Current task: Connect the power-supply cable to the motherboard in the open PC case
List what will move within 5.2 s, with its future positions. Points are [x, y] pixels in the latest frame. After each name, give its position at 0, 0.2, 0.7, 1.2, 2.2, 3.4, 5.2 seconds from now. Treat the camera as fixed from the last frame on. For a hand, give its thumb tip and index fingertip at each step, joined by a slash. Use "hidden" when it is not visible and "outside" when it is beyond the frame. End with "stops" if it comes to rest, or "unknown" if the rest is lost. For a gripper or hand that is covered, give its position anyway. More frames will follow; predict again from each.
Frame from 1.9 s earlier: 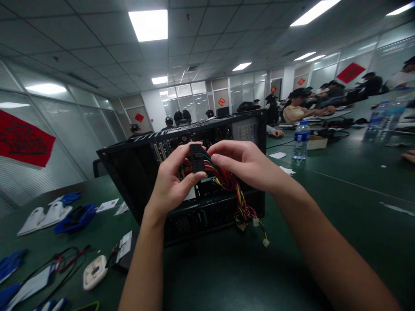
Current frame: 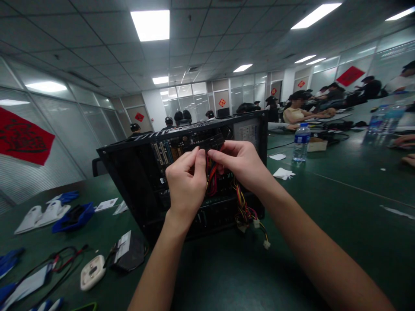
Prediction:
multicolored power-supply cable bundle with black connector: [213, 164] [214, 166] [203, 178] [204, 188] stops
left hand: [209, 153]/[213, 161] [212, 157]/[213, 150] [197, 168]/[200, 174] [199, 186]/[197, 189] [199, 183]/[196, 186] [198, 183]/[194, 186] [200, 182]/[200, 187]
right hand: [206, 154]/[213, 161] [207, 151]/[211, 160] [202, 163]/[209, 172] [205, 179]/[210, 188] [206, 178]/[208, 186] [205, 178]/[207, 186] [206, 180]/[205, 185]

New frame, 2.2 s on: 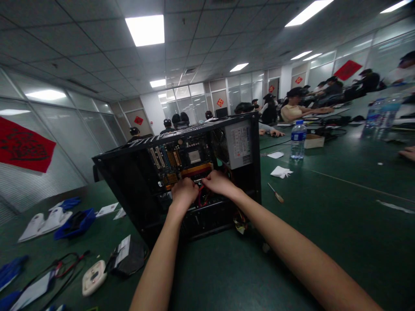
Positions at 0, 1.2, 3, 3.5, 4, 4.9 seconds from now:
left hand: [197, 185]/[193, 188] [195, 185]/[192, 188] [198, 184]/[198, 189] [197, 189]/[200, 194] [197, 187]/[200, 193] [197, 185]/[198, 188]
right hand: [203, 180]/[206, 188] [202, 180]/[205, 188] [204, 182]/[203, 187] [195, 182]/[197, 185] [194, 180]/[196, 182] [196, 181]/[200, 181]

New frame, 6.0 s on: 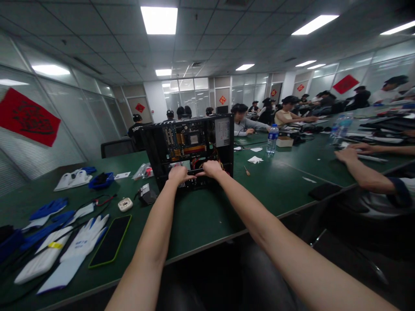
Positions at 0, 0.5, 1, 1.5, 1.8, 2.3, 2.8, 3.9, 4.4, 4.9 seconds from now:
left hand: [197, 177]/[185, 178] [197, 171]/[185, 176] [197, 171]/[185, 176] [197, 171]/[185, 175] [196, 171]/[185, 176] [196, 172]/[185, 177] [196, 173]/[185, 177] [195, 168]/[193, 165] [196, 167]/[196, 166] [193, 168]/[195, 166]
right hand: [195, 176]/[205, 171] [195, 176]/[205, 170] [195, 175]/[204, 171] [195, 174]/[204, 171] [194, 174]/[204, 171] [195, 175]/[205, 173] [195, 175]/[205, 173] [196, 175]/[197, 168] stops

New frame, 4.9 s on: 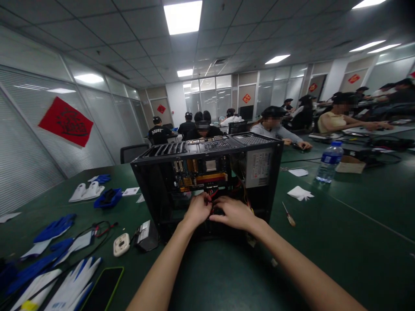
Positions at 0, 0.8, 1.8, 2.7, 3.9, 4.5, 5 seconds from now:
multicolored power-supply cable bundle with black connector: [212, 200] [219, 205] [212, 209] [219, 252] [212, 236] [217, 190] [216, 190]
left hand: [208, 205]/[211, 202] [215, 203]/[215, 211] [214, 217]/[212, 213] [218, 252]/[220, 250] [212, 234]/[211, 228] [211, 186]/[210, 177] [215, 188]/[217, 178]
right hand: [210, 218]/[214, 211] [220, 208]/[221, 213] [212, 192]/[213, 201] [223, 257]/[222, 252] [218, 241]/[215, 235] [214, 182]/[219, 190] [210, 184]/[209, 185]

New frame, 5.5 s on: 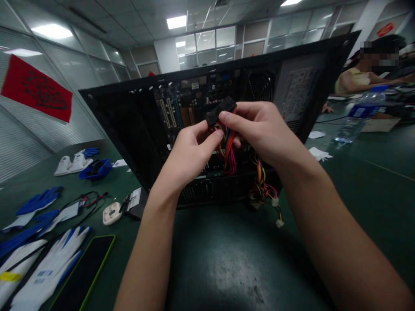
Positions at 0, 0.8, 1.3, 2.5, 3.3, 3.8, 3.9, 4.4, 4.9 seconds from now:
multicolored power-supply cable bundle with black connector: [226, 133] [216, 159] [216, 156] [217, 156] [218, 157] [218, 156] [217, 156] [217, 155] [218, 153]
left hand: [228, 132]/[233, 130] [212, 157]/[212, 164] [211, 154]/[209, 157] [213, 154]/[210, 156] [211, 152]/[210, 154] [211, 150]/[209, 154] [210, 149]/[208, 154] [211, 149]/[210, 153] [213, 148]/[209, 149]
right hand: [218, 113]/[219, 129] [216, 149]/[222, 157] [214, 148]/[219, 157] [217, 149]/[216, 155] [218, 149]/[218, 153] [218, 148]/[217, 153] [218, 149]/[217, 152] [217, 148]/[216, 151] [216, 137]/[217, 149]

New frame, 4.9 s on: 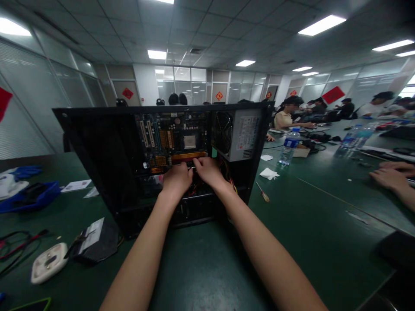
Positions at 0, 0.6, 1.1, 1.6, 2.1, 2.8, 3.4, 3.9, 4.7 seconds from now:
multicolored power-supply cable bundle with black connector: [194, 175] [188, 182] [191, 180] [194, 183] [197, 185] [200, 175] [174, 185] [191, 175] [196, 171]
left hand: [189, 170]/[185, 171] [189, 173]/[192, 170] [192, 175]/[198, 169] [192, 184]/[193, 184] [194, 184]/[195, 187] [205, 191]/[200, 179] [169, 194]/[179, 197] [183, 189]/[187, 177] [187, 168]/[185, 168]
right hand: [192, 160]/[193, 170] [186, 161]/[188, 170] [188, 158]/[188, 170] [191, 170]/[192, 176] [201, 191]/[200, 191] [196, 142]/[198, 160] [164, 195]/[170, 190] [189, 197]/[207, 211] [187, 171]/[196, 179]

